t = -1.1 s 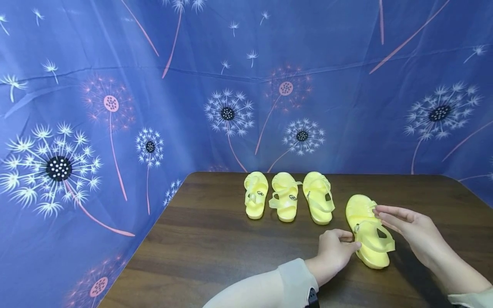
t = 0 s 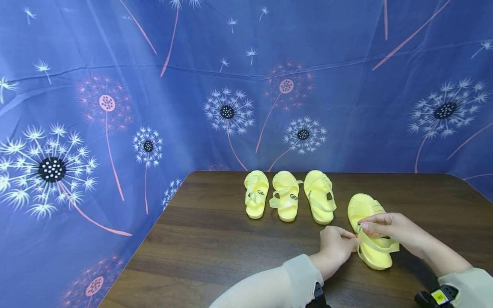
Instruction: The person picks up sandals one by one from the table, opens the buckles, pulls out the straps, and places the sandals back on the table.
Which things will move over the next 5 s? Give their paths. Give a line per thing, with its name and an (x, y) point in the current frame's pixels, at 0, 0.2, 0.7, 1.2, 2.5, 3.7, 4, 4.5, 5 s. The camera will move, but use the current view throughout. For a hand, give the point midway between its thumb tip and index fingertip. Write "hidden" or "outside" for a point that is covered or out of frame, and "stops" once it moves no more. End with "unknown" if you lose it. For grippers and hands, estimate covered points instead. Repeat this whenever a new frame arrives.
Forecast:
left hand: (368, 243) (367, 243) (364, 243) (363, 240) (363, 227) (362, 231) (362, 224) (362, 222) (360, 219)

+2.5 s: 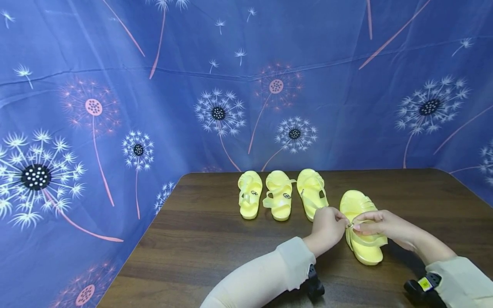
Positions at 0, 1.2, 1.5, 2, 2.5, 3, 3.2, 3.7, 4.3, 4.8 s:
left hand: (355, 223) (354, 228) (354, 221) (354, 219) (352, 216) (356, 215) (356, 213) (353, 222) (353, 217) (352, 218)

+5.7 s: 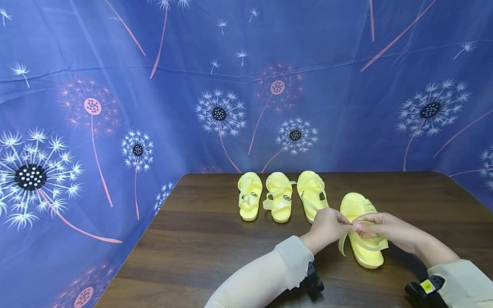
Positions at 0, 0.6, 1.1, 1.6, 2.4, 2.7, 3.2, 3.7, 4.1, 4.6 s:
right hand: (363, 229) (362, 226) (362, 224) (362, 223) (365, 223) (367, 222) stops

